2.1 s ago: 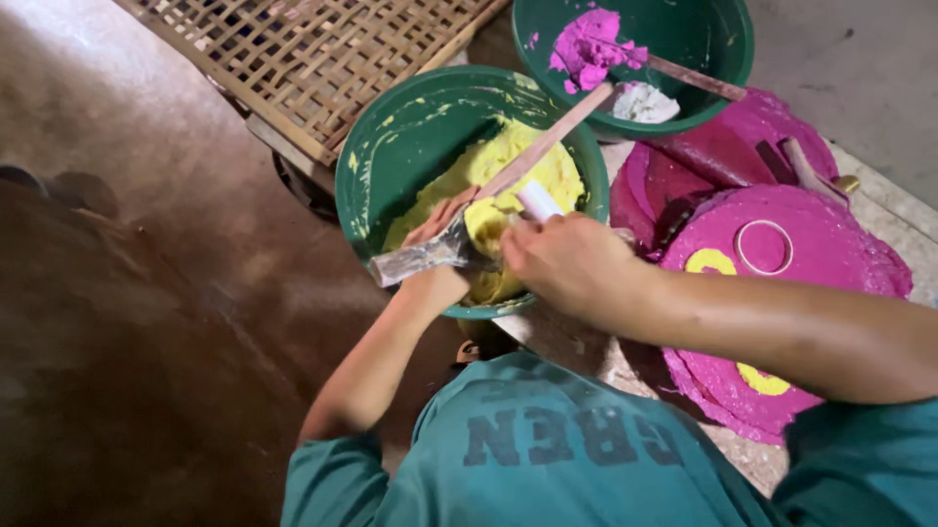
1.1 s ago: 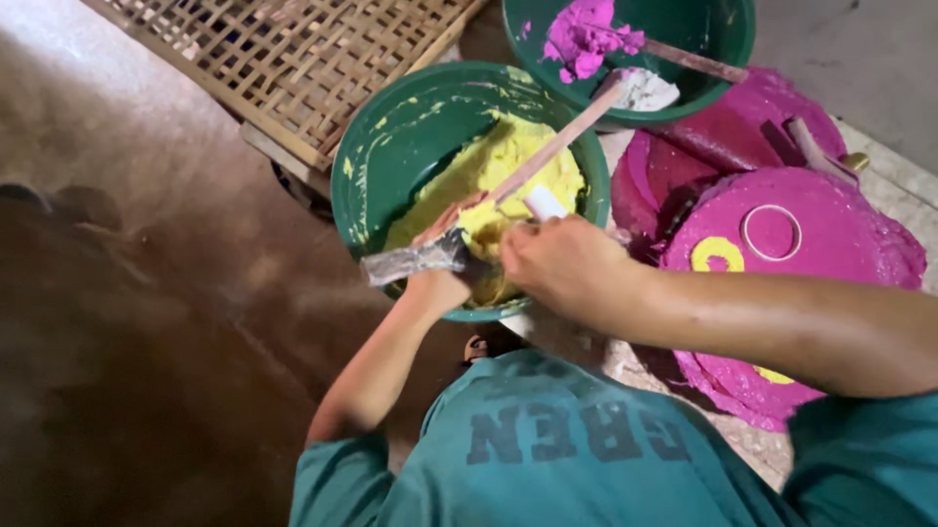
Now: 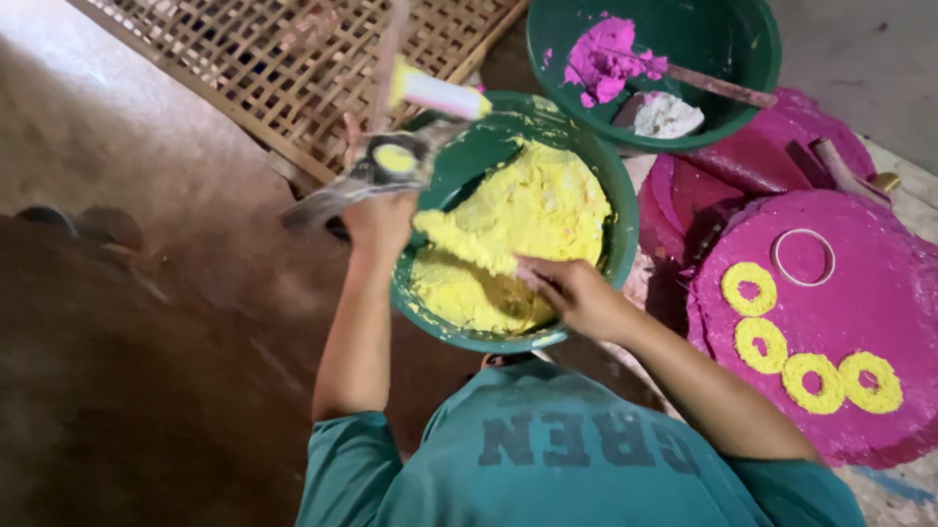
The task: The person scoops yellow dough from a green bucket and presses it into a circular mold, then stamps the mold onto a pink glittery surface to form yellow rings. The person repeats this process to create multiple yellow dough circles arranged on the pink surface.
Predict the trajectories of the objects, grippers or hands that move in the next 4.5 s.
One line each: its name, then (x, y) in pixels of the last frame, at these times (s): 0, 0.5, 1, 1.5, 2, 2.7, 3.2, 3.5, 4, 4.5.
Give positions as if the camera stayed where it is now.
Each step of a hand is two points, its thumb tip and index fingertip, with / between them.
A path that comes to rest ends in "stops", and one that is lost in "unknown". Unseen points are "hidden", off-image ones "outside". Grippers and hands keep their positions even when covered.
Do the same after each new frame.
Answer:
wooden dough press with brass barrel: (393, 149) (671, 275) (766, 389) (806, 380) (919, 364) (841, 316) (813, 268) (785, 241) (790, 230) (795, 245)
wooden spatula with yellow dough: (495, 259) (434, 239) stops
thin white ring mold: (803, 258) (803, 258) (803, 258) (803, 258) (803, 258) (754, 234) (746, 240) stops
round glittery pink mat: (821, 322) (821, 322) (821, 322) (821, 322) (768, 298) (789, 275) stops
left hand: (418, 174)/(349, 123) (605, 342)/(636, 317) (800, 428)/(789, 411) (749, 258)/(763, 248) (650, 264)/(642, 241) (731, 272)/(747, 235) (760, 149)/(792, 138) (709, 130)/(735, 130) (724, 121)/(749, 130) (725, 150)/(746, 153)
right hand: (519, 283)/(507, 256) (835, 229)/(744, 140) (803, 434)/(857, 382) (833, 495)/(784, 424) (902, 463)/(860, 394) (894, 405)/(811, 362) (896, 330)/(827, 365) (833, 282)/(780, 322) (831, 274)/(804, 306) (840, 280)/(824, 324)

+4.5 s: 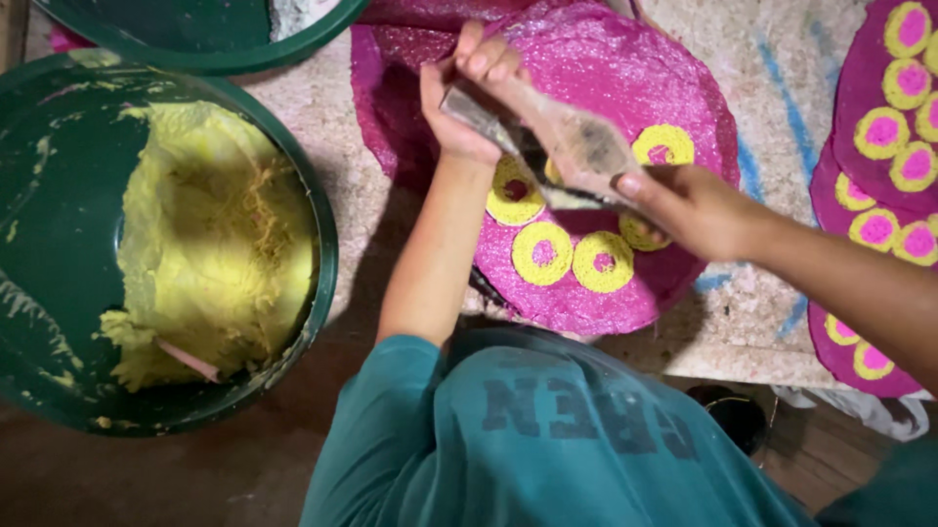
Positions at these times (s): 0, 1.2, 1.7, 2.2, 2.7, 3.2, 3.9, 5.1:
wooden dough press with brass barrel: (569, 154) (763, 202) (824, 232) (806, 234) (652, 167) (624, 155) (638, 161) (797, 227)
thin white ring mold: (514, 190) (519, 197) (536, 175) (585, 180) (586, 182) (586, 182) (586, 182) (595, 114)
left hand: (439, 63)/(464, 58) (482, 194)/(495, 175) (523, 216)/(541, 122) (566, 218)/(596, 123) (514, 35)/(560, 64) (508, 48)/(531, 77) (527, 55)/(570, 75) (586, 138)/(604, 59)
right hand: (625, 179)/(632, 211) (824, 300)/(724, 236) (855, 327)/(763, 271) (842, 325)/(752, 267) (697, 195)/(681, 247) (672, 173)/(674, 206) (695, 185)/(691, 218) (834, 298)/(743, 275)

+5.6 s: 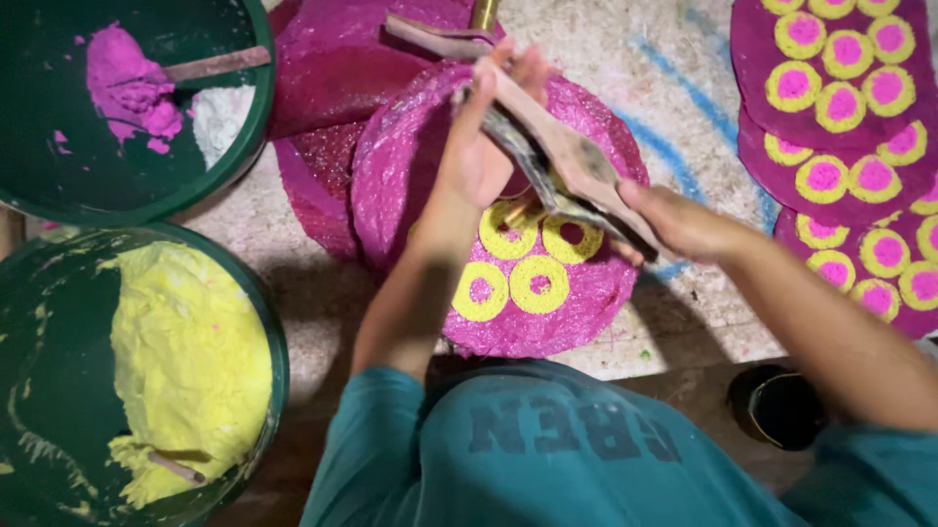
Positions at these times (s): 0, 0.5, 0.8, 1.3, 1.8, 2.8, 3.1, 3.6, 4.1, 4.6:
wooden dough press with brass barrel: (564, 173) (493, 144) (526, 117) (550, 94) (691, 115) outside outside outside (51, 407) outside
left hand: (484, 84)/(508, 71) (381, 72)/(400, 100) (420, 53)/(433, 79) (461, 104)/(484, 107) (509, 198)/(520, 161) outside/(183, 453) outside/(14, 498) outside outside outside
right hand: (629, 185)/(615, 241) (533, 144)/(558, 180) (564, 122)/(589, 142) (607, 110)/(612, 153) (726, 168)/(652, 200) (387, 524)/outside (291, 526)/outside outside/(52, 427) (79, 425)/(155, 383) outside

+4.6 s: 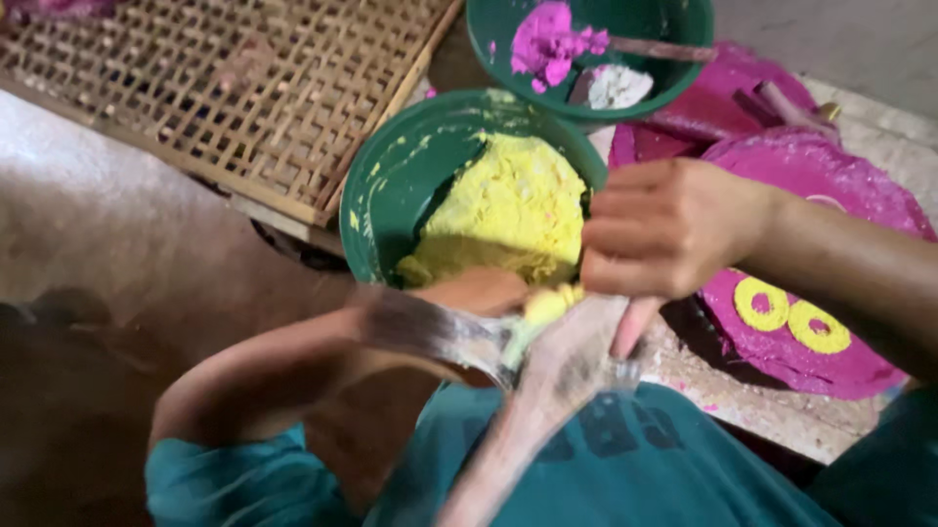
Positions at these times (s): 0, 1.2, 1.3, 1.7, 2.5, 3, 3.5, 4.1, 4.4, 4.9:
wooden dough press with brass barrel: (528, 351) (541, 269) (545, 271) (543, 267) (518, 256) (503, 263) (524, 268) (482, 229) (479, 248) (356, 235)
left hand: (525, 381)/(565, 326) (547, 330)/(546, 277) (553, 329)/(548, 276) (549, 325)/(549, 284) (529, 316)/(528, 286) (543, 301)/(533, 236) (515, 255)/(506, 199) (513, 273)/(500, 220) (479, 303)/(478, 261) (400, 263)/(382, 240)
right hand: (602, 362)/(599, 269) (649, 270)/(649, 267) (647, 277)/(640, 296) (636, 268)/(617, 295) (632, 253)/(607, 273) (650, 200)/(619, 171) (557, 255)/(517, 240) (657, 212)/(596, 185) (580, 173)/(563, 153) (514, 248)/(503, 238)

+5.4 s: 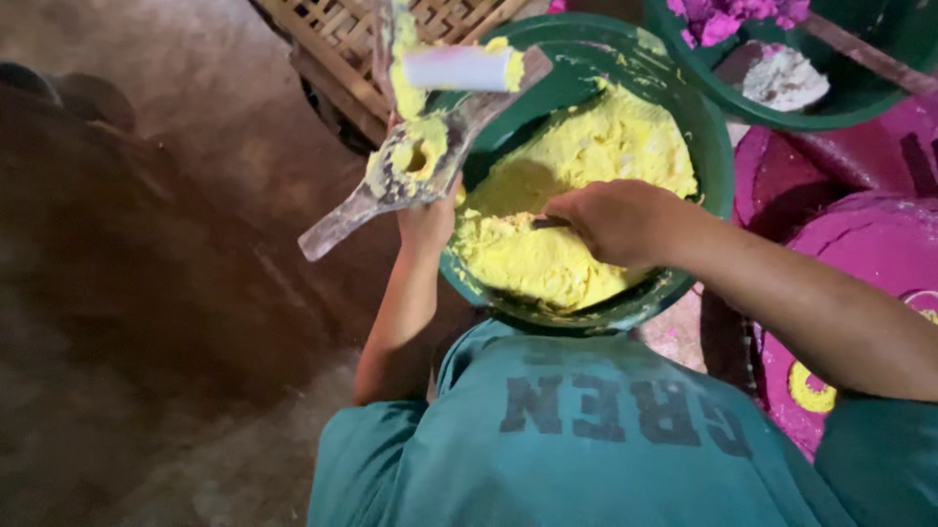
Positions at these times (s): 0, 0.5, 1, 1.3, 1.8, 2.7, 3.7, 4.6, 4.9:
wooden dough press with brass barrel: (415, 139) (434, 141) (555, 209) (525, 174) (538, 139) (547, 173) (567, 227) (552, 151) (553, 134)
wooden spatula with yellow dough: (535, 222) (605, 302) (594, 212) (626, 231) (605, 223) (647, 227) (659, 265) (603, 157) (615, 188)
left hand: (459, 168)/(431, 134) (480, 163)/(455, 121) (568, 246)/(579, 163) (546, 217)/(527, 152) (568, 163)/(569, 116) (553, 185)/(573, 130) (581, 261)/(596, 183) (561, 168)/(551, 108) (565, 156)/(569, 99)
right hand: (566, 230)/(550, 223) (660, 322)/(623, 293) (676, 264)/(638, 227) (730, 295)/(707, 261) (654, 278)/(650, 242) (732, 273)/(705, 247) (656, 292)/(654, 270) (667, 250)/(666, 187) (651, 252)/(649, 222)

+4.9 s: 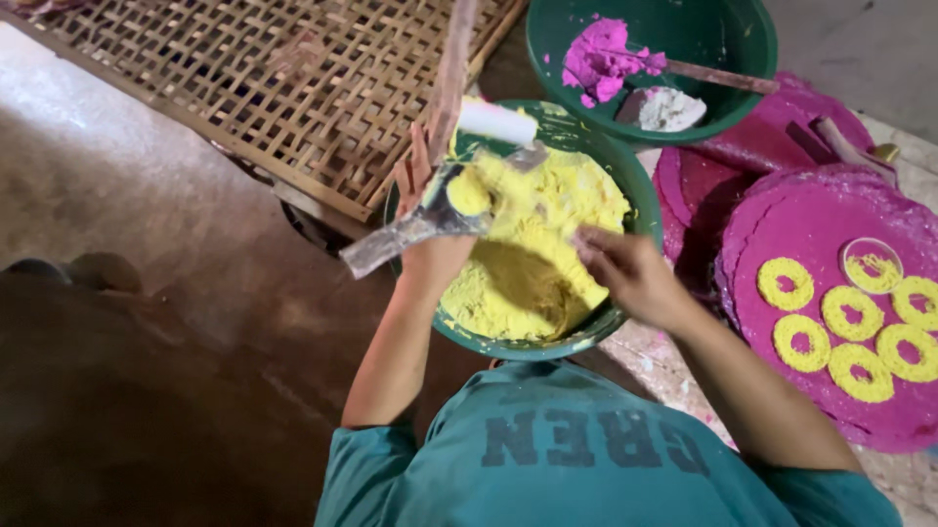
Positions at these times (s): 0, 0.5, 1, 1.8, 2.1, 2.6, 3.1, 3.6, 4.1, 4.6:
wooden dough press with brass barrel: (462, 183) (460, 194) (503, 161) (447, 164) (747, 320) (883, 434) outside outside outside outside
wooden spatula with yellow dough: (550, 217) (606, 145) (571, 173) (550, 225) (531, 218) stops
left hand: (479, 198)/(464, 154) (466, 243)/(467, 188) (523, 222)/(527, 197) (488, 220)/(482, 186) (675, 361)/(706, 325) (863, 449)/(871, 424) (886, 335)/(920, 306) (850, 259)/(843, 241) (882, 245)/(887, 233) (893, 261)/(905, 246)
right hand: (576, 257)/(568, 233) (657, 196)/(649, 159) (600, 215)/(602, 194) (595, 252)/(589, 198) outside/(882, 191) outside outside outside outside outside

